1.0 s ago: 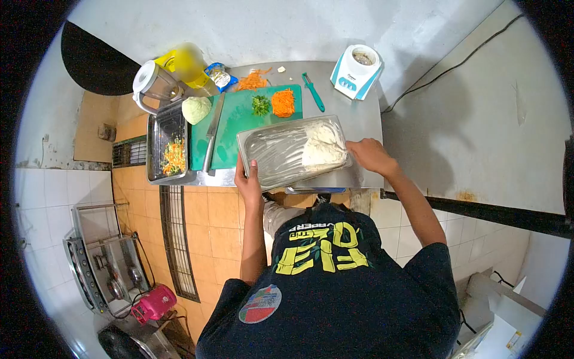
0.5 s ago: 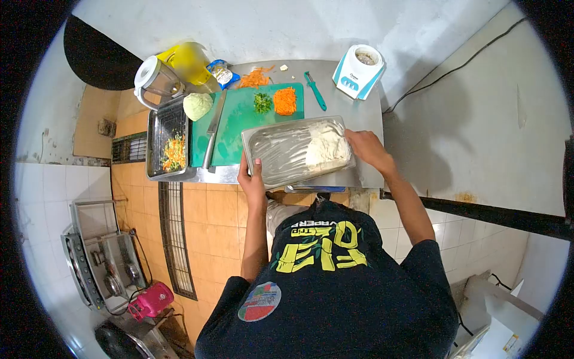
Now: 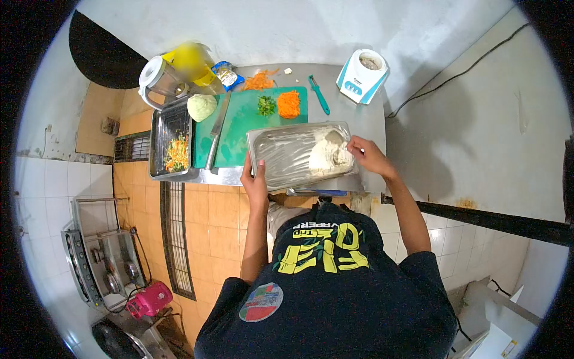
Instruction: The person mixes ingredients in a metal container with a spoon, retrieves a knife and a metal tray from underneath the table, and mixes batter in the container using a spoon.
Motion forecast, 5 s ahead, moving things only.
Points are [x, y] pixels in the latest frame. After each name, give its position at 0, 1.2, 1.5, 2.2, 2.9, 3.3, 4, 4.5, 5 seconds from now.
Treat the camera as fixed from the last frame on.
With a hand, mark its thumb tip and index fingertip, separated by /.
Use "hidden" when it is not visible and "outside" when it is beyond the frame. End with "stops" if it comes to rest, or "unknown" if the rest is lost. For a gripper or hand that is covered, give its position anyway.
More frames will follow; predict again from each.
metal spoon: [343, 151] [345, 155] [342, 141] [344, 153] [343, 150] [348, 150] [352, 151] [353, 156] [313, 173]
left hand: [263, 160]/[250, 151] [263, 154]/[252, 144] [264, 154]/[253, 144] [262, 150]/[250, 139] [266, 153]/[254, 143] [268, 154]/[259, 144] [272, 162]/[260, 152] stops
right hand: [350, 148]/[351, 147] [352, 153]/[352, 153] [358, 144]/[358, 142] [352, 153]/[352, 151] [356, 151]/[356, 148] [358, 155]/[360, 153] [361, 155]/[362, 154] [356, 161]/[360, 157] [323, 173]/[326, 170]

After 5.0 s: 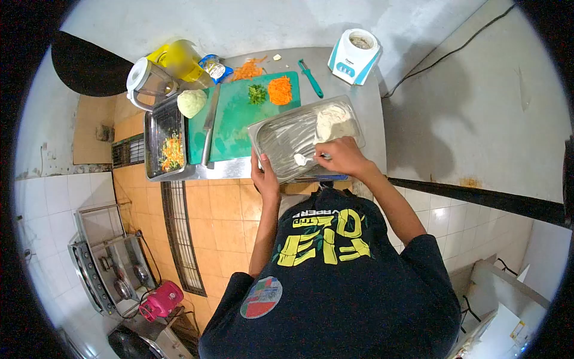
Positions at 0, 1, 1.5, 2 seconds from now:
rectangular metal container with white batter: [305, 138] [302, 140] [309, 138] [317, 136]
metal spoon: [310, 159] [330, 126] [316, 160] [352, 128]
left hand: [264, 153]/[257, 145] [259, 157]/[256, 148] [265, 154]/[261, 146] [278, 151]/[270, 144]
right hand: [320, 158]/[323, 155] [339, 139]/[341, 137] [328, 159]/[327, 156] [359, 136]/[356, 132]

